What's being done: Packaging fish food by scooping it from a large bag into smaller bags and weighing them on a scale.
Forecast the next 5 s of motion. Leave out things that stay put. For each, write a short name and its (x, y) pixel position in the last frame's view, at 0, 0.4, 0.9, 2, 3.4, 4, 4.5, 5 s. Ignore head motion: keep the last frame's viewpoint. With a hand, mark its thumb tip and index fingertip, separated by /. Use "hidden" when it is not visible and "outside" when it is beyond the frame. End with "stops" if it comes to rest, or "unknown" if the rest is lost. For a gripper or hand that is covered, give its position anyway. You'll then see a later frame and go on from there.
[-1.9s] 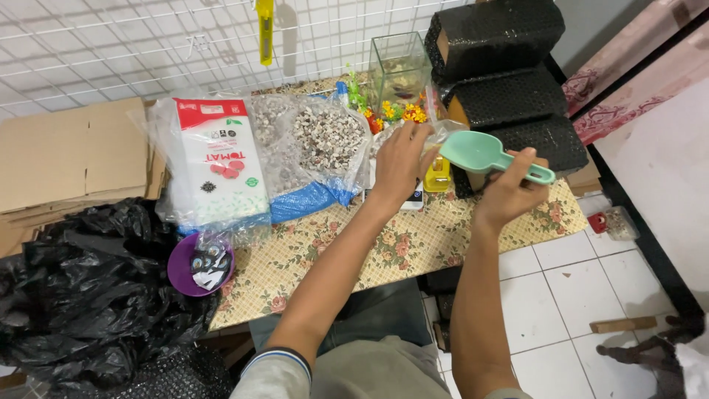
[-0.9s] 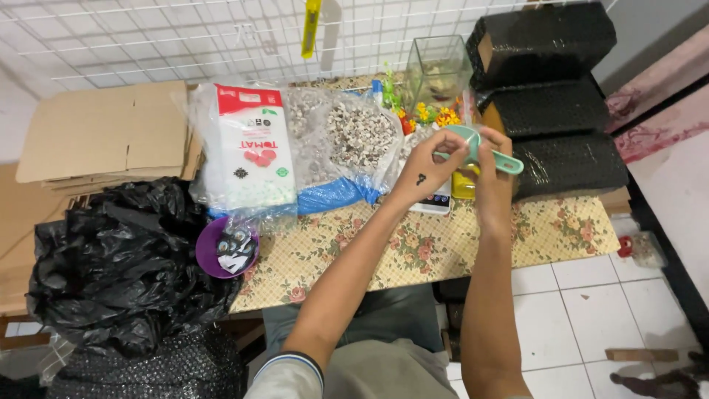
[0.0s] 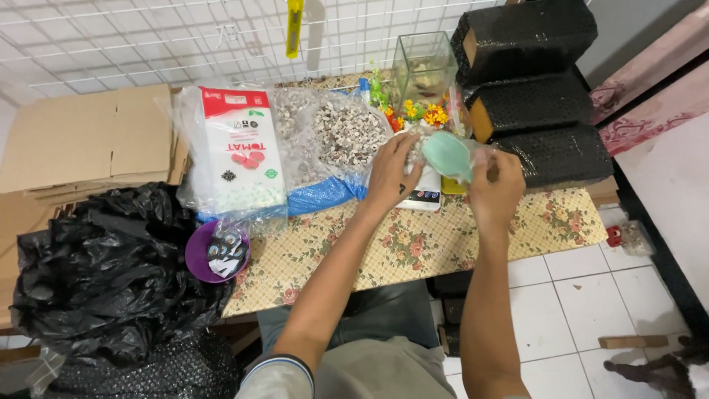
mint green plastic scoop: (454, 158) (454, 152) (449, 149) (446, 145) (379, 139) (488, 141) (536, 175) (462, 162)
small clear plastic bag of fish food: (432, 150) (434, 147) (429, 144) (430, 144) (428, 140) (428, 140) (460, 144) (438, 136)
left hand: (421, 163)/(420, 135) (416, 162)/(412, 124) (411, 164)/(404, 129) (406, 162)/(409, 126) (315, 144)/(315, 130) (351, 146)/(360, 140) (466, 158)/(473, 134) (439, 129)/(436, 130)
right hand: (483, 156)/(483, 154) (477, 162)/(493, 148) (478, 147)/(478, 146) (487, 149)/(469, 155) (403, 140)/(397, 143) (536, 159)/(524, 155) (601, 190)/(571, 189) (488, 169)/(481, 168)

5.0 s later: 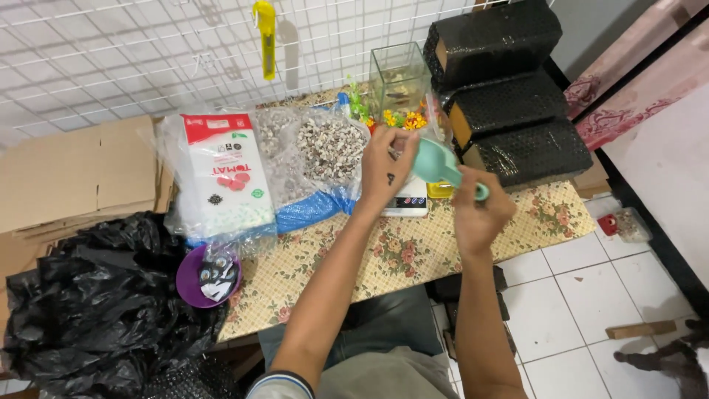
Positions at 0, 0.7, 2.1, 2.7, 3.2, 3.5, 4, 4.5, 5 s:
mint green plastic scoop: (442, 166) (425, 155) (446, 158) (490, 157) (450, 150) (396, 148) (399, 137) (493, 129) (511, 134)
small clear plastic bag of fish food: (414, 144) (409, 148) (406, 152) (419, 147) (397, 155) (397, 155) (397, 155) (397, 155) (407, 129)
left hand: (417, 136)/(415, 138) (399, 135)/(405, 136) (385, 168)/(386, 148) (411, 159)/(410, 156) (320, 151)/(332, 148) (316, 152)/(330, 151) (326, 154)/(334, 150) (417, 181)/(424, 137) (389, 120)/(395, 123)
right hand: (468, 171)/(460, 171) (436, 162)/(440, 154) (477, 155)/(461, 160) (532, 161)/(511, 162) (492, 148)/(471, 153) (425, 143)/(412, 148) (411, 154)/(408, 143) (525, 157)/(519, 139) (546, 165)/(538, 147)

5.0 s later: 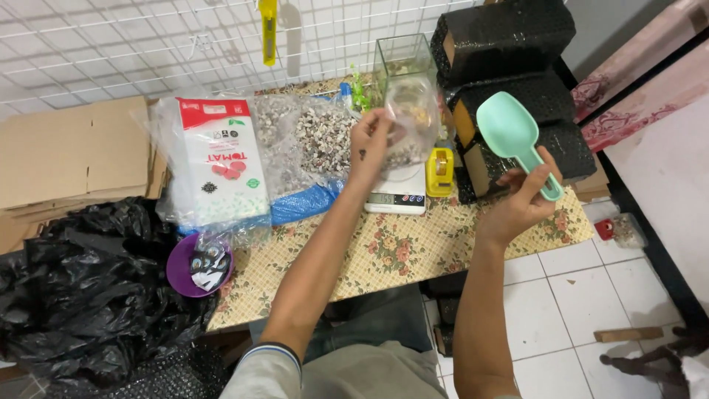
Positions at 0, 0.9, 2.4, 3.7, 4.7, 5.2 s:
mint green plastic scoop: (514, 135) (523, 150) (444, 181) (438, 157) (466, 158) (475, 141)
small clear plastic bag of fish food: (408, 124) (422, 150) (428, 154) (421, 145) (408, 147) (397, 136)
left hand: (390, 113)/(396, 116) (354, 144)/(357, 130) (430, 142)/(430, 140) (391, 154)/(397, 128) (393, 159)/(395, 143) (403, 175)/(424, 155)
right hand: (548, 169)/(541, 149) (557, 182)/(551, 164) (467, 190)/(460, 182) (454, 162)/(444, 165) (505, 164)/(487, 162) (527, 149)/(507, 145)

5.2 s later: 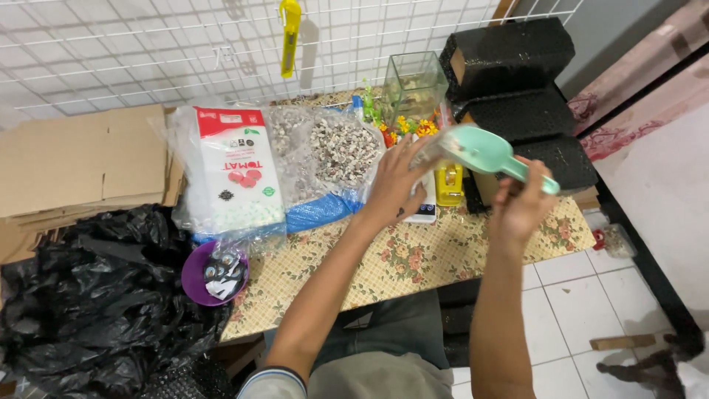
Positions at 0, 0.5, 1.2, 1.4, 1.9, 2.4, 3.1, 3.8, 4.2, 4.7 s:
mint green plastic scoop: (491, 155) (425, 157) (418, 158) (469, 154) (381, 178) (386, 159) (534, 158) (480, 141) (509, 159) (429, 159)
small clear plastic bag of fish food: (430, 150) (426, 162) (426, 162) (426, 162) (426, 162) (426, 162) (454, 171) (433, 142) (425, 149) (432, 168)
left hand: (421, 187)/(442, 168) (349, 159)/(364, 139) (315, 156)/(326, 147) (339, 160)/(354, 154) (308, 159)/(316, 144) (302, 162)/(310, 149) (458, 202)/(476, 190) (420, 161)/(427, 116) (391, 167)/(414, 139) (334, 168)/(342, 145)
right hand: (542, 164)/(522, 160) (467, 158)/(453, 157) (437, 168)/(433, 157) (504, 170)/(492, 159) (397, 179)/(392, 173) (422, 161)/(405, 160) (602, 166)/(570, 180) (503, 148)/(492, 136) (567, 178)/(539, 163) (467, 166)/(449, 158)

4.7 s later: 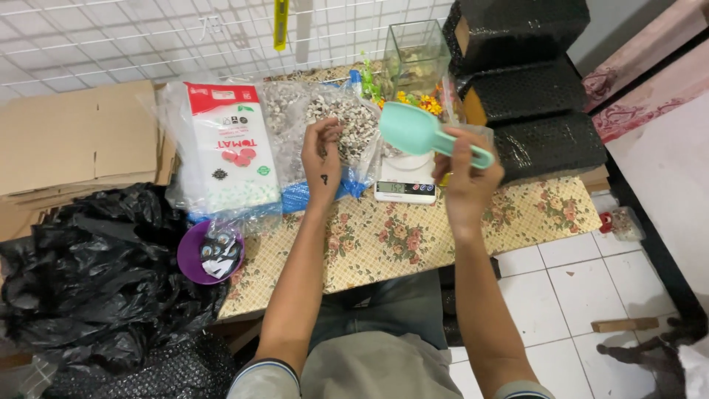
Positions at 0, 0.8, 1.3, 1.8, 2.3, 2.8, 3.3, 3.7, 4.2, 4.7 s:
mint green plastic scoop: (424, 133) (521, 151) (537, 171) (511, 162) (521, 166) (447, 143) (445, 145) (455, 140) (445, 143) (469, 138)
small clear plastic bag of fish food: (430, 144) (430, 144) (460, 143) (454, 141) (457, 136) (437, 141) (445, 143) (442, 138) (435, 140) (436, 132)
left hand: (328, 144)/(336, 119) (372, 136)/(381, 131) (485, 152)/(478, 130) (464, 142)/(464, 118) (458, 141)/(460, 137) (427, 133)/(433, 122) (441, 120)/(445, 121) (407, 153)/(412, 124) (403, 155)/(411, 122) (426, 149)/(432, 120)
right hand: (464, 139)/(446, 131) (585, 169)/(561, 166) (605, 183)/(576, 188) (568, 172)/(547, 169) (586, 173)/(556, 170) (457, 139)/(452, 138) (446, 150)/(447, 143) (461, 143)/(463, 139) (469, 143)/(461, 145) (507, 140)/(484, 146)

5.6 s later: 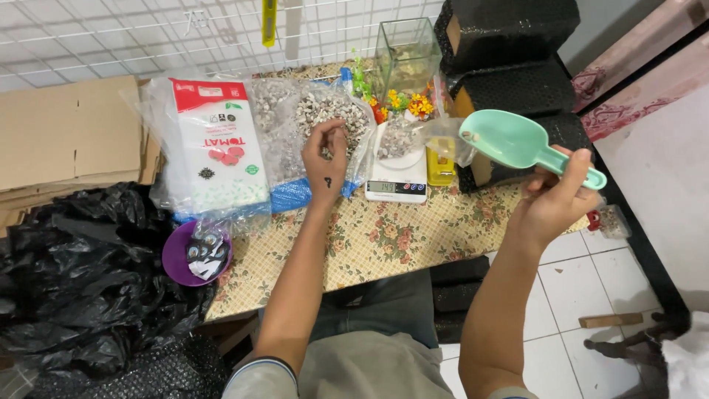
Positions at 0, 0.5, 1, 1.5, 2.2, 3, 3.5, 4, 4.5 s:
mint green plastic scoop: (520, 145) (467, 143) (373, 153) (463, 141) (486, 135) (468, 126) (463, 128) (498, 127) (492, 140)
small clear plastic bag of fish food: (421, 136) (421, 136) (421, 136) (421, 136) (421, 136) (429, 116) (427, 109) (424, 101) (409, 101)
left hand: (340, 133)/(345, 122) (326, 129)/(335, 122) (280, 134)/(288, 124) (297, 133)/(305, 124) (322, 134)/(332, 128) (414, 153)/(436, 140) (416, 143)/(426, 141) (399, 129)/(418, 120) (399, 120)/(409, 105)
right hand: (583, 155)/(549, 155) (523, 146)/(495, 145) (402, 150)/(392, 148) (518, 147)/(495, 148) (532, 144)/(510, 142) (503, 137)/(491, 130) (497, 138)/(485, 133) (549, 144)/(527, 139) (541, 155)/(519, 151)

